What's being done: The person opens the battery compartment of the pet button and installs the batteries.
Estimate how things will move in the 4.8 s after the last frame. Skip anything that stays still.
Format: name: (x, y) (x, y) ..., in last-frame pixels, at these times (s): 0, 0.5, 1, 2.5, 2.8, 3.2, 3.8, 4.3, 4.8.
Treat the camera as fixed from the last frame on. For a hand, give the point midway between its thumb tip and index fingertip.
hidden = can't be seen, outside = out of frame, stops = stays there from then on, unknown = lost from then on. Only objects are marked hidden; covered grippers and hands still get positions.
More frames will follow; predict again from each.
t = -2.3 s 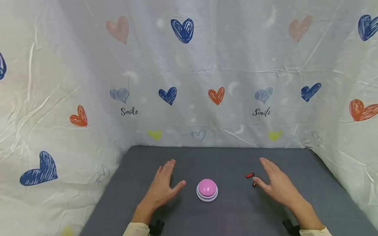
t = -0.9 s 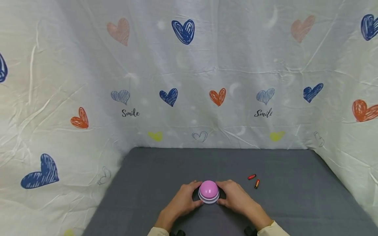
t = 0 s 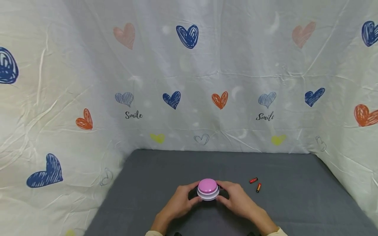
pink and white pet button: (208, 189) (207, 180) (207, 178) (212, 191) (213, 194) stops
left hand: (191, 187) (188, 179) (187, 174) (194, 186) (195, 188) (195, 192) stops
right hand: (203, 187) (205, 179) (204, 178) (209, 185) (210, 189) (210, 193) (211, 195) (212, 188) (201, 186)

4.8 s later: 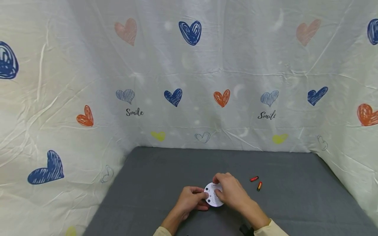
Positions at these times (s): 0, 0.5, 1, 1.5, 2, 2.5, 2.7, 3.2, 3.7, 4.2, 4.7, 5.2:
white battery cover: (214, 189) (214, 190) (214, 190) (214, 190) (214, 189) (214, 189) (214, 189) (214, 189) (214, 189) (214, 190) (215, 188) (224, 183)
right hand: (202, 184) (202, 186) (202, 188) (201, 188) (201, 187) (201, 187) (200, 186) (200, 185) (200, 183) (200, 183) (202, 181) (211, 177)

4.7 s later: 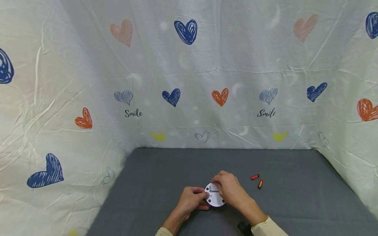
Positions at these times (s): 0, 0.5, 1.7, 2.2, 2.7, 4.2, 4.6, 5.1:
white battery cover: (215, 187) (224, 182) (260, 174) (269, 178) (274, 181) hidden hidden hidden
right hand: (202, 181) (211, 176) (247, 169) (256, 172) (260, 175) (249, 176) (246, 181) (245, 184)

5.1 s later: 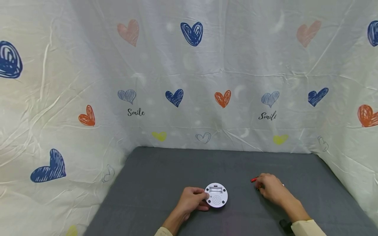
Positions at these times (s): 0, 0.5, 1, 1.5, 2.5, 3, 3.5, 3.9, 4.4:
red and black battery: (259, 187) (256, 187) (243, 179) (225, 180) (212, 190) stops
right hand: (245, 186) (242, 185) (229, 178) (211, 179) (199, 187) (200, 189) (201, 187) (205, 185) (204, 188)

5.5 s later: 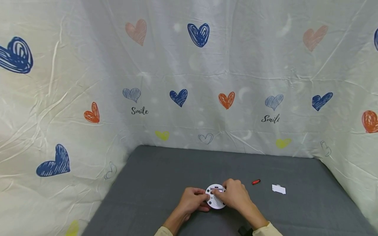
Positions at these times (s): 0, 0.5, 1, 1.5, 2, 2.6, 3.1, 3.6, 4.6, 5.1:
red and black battery: (256, 182) (256, 182) (256, 182) (256, 182) (256, 182) (256, 182) (254, 182) (252, 181) (237, 177) (228, 179)
right hand: (205, 190) (205, 190) (209, 182) (222, 173) (234, 170) (240, 176) (241, 180) (239, 181) (225, 177) (216, 179)

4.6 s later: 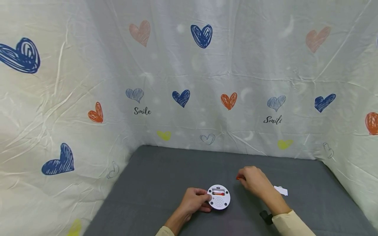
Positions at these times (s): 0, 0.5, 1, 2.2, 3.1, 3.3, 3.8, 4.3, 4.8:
red and black battery: (239, 178) (230, 180) (224, 184) (217, 190) stops
right hand: (227, 178) (218, 180) (211, 184) (206, 188) (205, 188) (208, 184) (215, 182) (211, 187) (211, 186)

